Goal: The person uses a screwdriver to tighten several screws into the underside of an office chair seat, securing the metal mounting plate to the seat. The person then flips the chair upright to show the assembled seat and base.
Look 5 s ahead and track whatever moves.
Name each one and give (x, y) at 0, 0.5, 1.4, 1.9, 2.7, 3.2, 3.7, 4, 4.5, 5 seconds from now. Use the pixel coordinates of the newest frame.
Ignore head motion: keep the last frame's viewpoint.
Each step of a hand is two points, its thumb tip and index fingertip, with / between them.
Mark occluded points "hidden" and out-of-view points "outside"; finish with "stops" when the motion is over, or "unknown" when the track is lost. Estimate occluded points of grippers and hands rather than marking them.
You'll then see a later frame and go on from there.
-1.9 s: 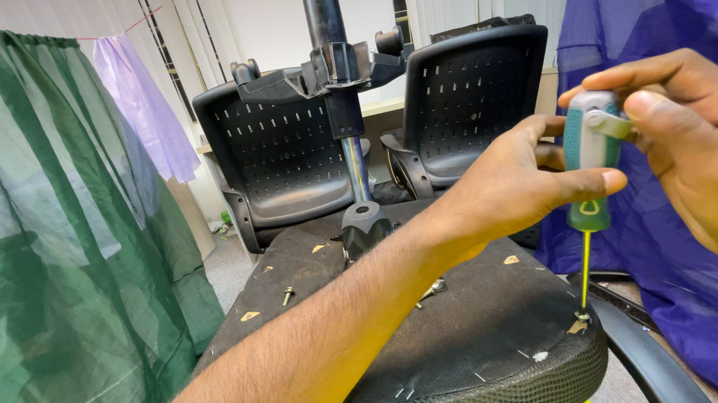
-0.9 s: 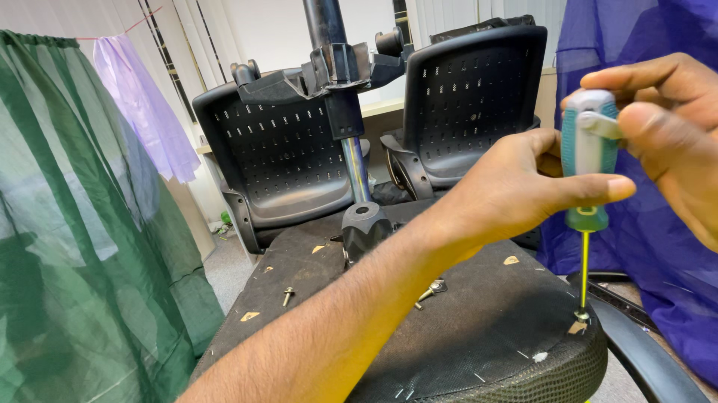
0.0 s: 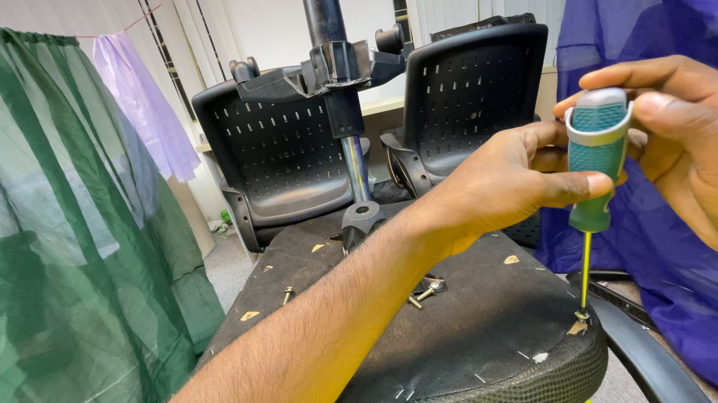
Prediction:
left hand: (623, 186)/(607, 149) (621, 188)/(589, 138) (628, 196)/(595, 154) (646, 175)/(608, 146) (638, 190)/(603, 166) (621, 187)/(598, 170) (613, 191)/(580, 166) (612, 169)/(603, 149) (619, 181)/(600, 151) (624, 196)/(604, 170)
right hand: (641, 93)/(596, 82) (645, 95)/(599, 80) (629, 103)/(594, 81) (632, 95)/(613, 71) (616, 119)/(620, 80) (618, 111)/(607, 77) (634, 105)/(601, 84) (620, 105)/(613, 75) (620, 100)/(612, 73) (610, 115)/(618, 68)

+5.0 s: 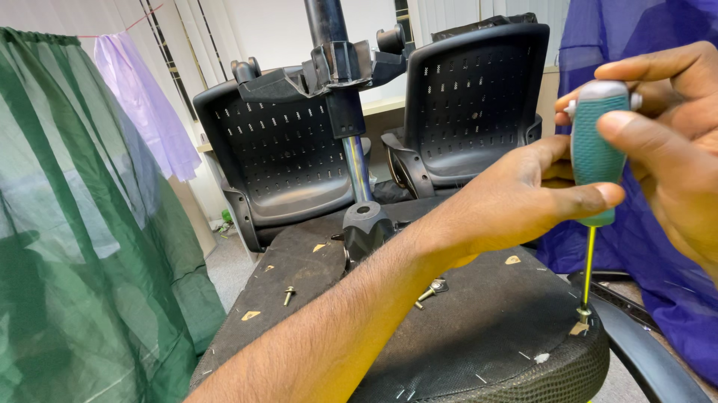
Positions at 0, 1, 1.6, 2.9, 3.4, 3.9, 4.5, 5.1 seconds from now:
teal and grey screwdriver: (597, 186) (570, 185) (599, 182) (593, 183) (590, 185) (590, 184) (590, 184) (598, 184)
left hand: (627, 196)/(606, 170) (614, 205)/(575, 177) (623, 183)/(604, 153) (623, 212)/(582, 185) (616, 203)/(614, 191) (628, 210)/(600, 186) (626, 250)/(571, 208) (586, 330)/(585, 310)
right hand: (613, 114)/(622, 67) (565, 149)/(601, 85) (623, 109)/(620, 67) (569, 144)/(592, 67) (608, 127)/(596, 73) (586, 123)/(614, 54) (576, 141)/(602, 70) (568, 144)/(595, 69)

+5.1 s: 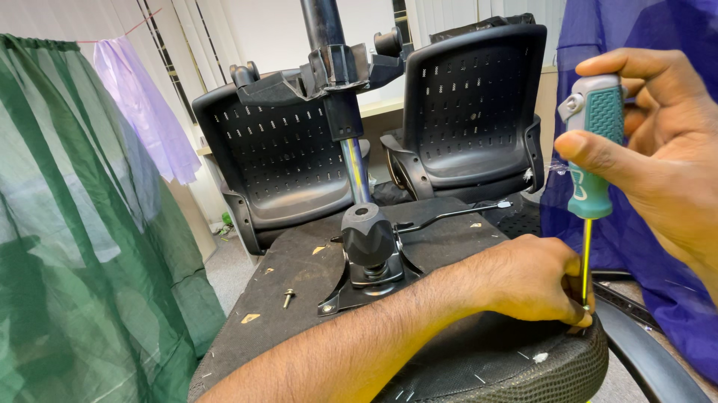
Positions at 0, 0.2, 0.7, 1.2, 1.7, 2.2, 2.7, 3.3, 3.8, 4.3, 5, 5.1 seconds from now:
teal and grey screwdriver: (591, 182) (586, 181) (580, 182) (584, 182) (579, 182) (595, 182) (600, 182) (575, 185) (567, 186) stops
left hand: (583, 328)/(582, 307) (585, 324)/(570, 301) (595, 324)/(566, 301) (606, 322)/(563, 311) (578, 333)/(570, 301) (580, 330)/(572, 307) (583, 328)/(571, 308) stops
right hand: (561, 143)/(587, 69) (571, 139)/(590, 62) (553, 144)/(582, 64) (595, 116)/(580, 67) (589, 117)/(589, 63) (599, 124)/(599, 66) (601, 121)/(602, 93) (642, 92)/(545, 131) (587, 127)/(523, 152) (577, 140)/(535, 147) (595, 124)/(514, 155) (593, 128)/(530, 162)

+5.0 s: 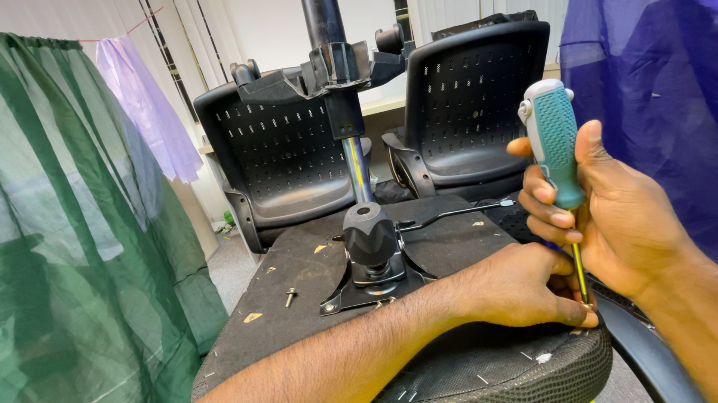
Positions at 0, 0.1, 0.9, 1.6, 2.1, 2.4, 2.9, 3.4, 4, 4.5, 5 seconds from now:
teal and grey screwdriver: (564, 185) (568, 183) (581, 174) (601, 172) (595, 175) (603, 172) (608, 170) (605, 172) (597, 178) stops
left hand: (593, 326)/(578, 311) (591, 326)/(574, 311) (596, 184)/(593, 172) (615, 180)/(596, 172) (609, 185)/(594, 177) (617, 183)/(596, 175) (623, 183)/(603, 174) (624, 187)/(598, 178) (634, 176)/(591, 150) (627, 172)/(608, 143) (629, 169)/(617, 134)
right hand: (600, 122)/(518, 154) (598, 126)/(534, 160) (612, 121)/(532, 147) (583, 122)/(608, 40) (575, 126)/(591, 55) (582, 121)/(602, 48) (589, 119)/(612, 44) (585, 127)/(618, 49) (622, 104)/(595, 63) (616, 102)/(602, 65) (625, 94)/(592, 71)

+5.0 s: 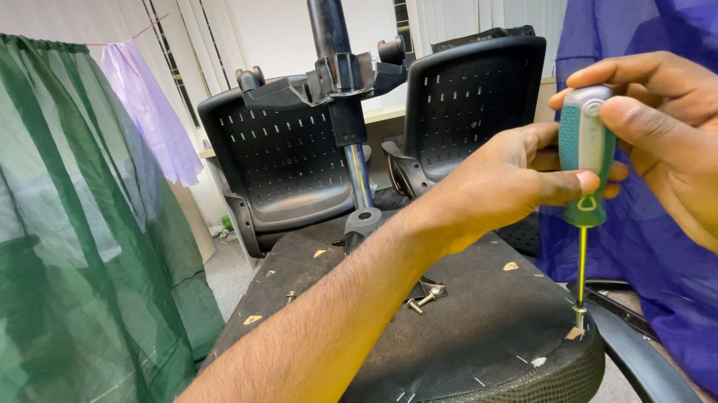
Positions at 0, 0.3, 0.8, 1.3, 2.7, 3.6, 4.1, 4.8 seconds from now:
left hand: (619, 179)/(608, 147) (606, 189)/(575, 153) (596, 194)/(562, 166) (592, 198)/(583, 167) (616, 220)/(577, 194) (603, 214)/(585, 185) (621, 217)/(593, 187) (604, 223)/(573, 200)
right hand: (616, 108)/(585, 86) (565, 132)/(585, 81) (563, 136)/(575, 80) (590, 125)/(587, 78) (571, 140)/(589, 76) (610, 121)/(597, 74) (619, 119)/(607, 71) (580, 142)/(595, 75)

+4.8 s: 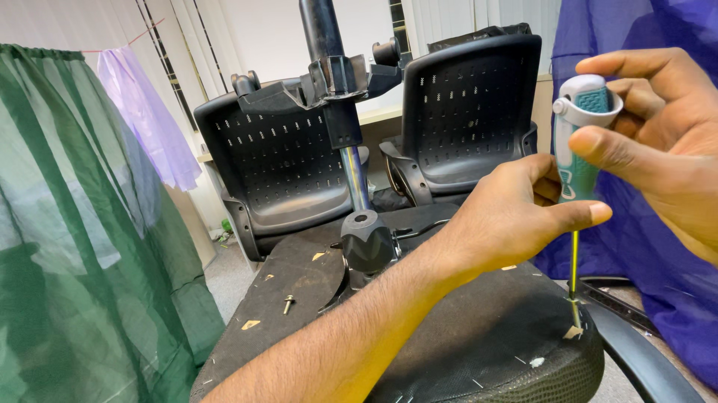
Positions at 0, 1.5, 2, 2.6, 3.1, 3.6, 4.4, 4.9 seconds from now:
teal and grey screwdriver: (578, 181) (534, 198) (513, 183) (479, 145) (479, 157) (476, 160) (473, 160) (466, 163)
silver screw: (574, 311) hidden (376, 326) stops
left hand: (603, 220)/(572, 197) (412, 307)/(411, 300) (327, 216)/(331, 229) (466, 174)/(450, 176) (478, 170)/(473, 175) (474, 170)/(472, 173) (483, 173)/(463, 172) (471, 163)/(471, 153)
right hand: (577, 138)/(591, 70) (536, 153)/(543, 109) (511, 164)/(526, 101) (468, 129)/(485, 80) (468, 140)/(484, 99) (460, 148)/(480, 107) (457, 140)/(483, 112) (464, 132)/(461, 114)

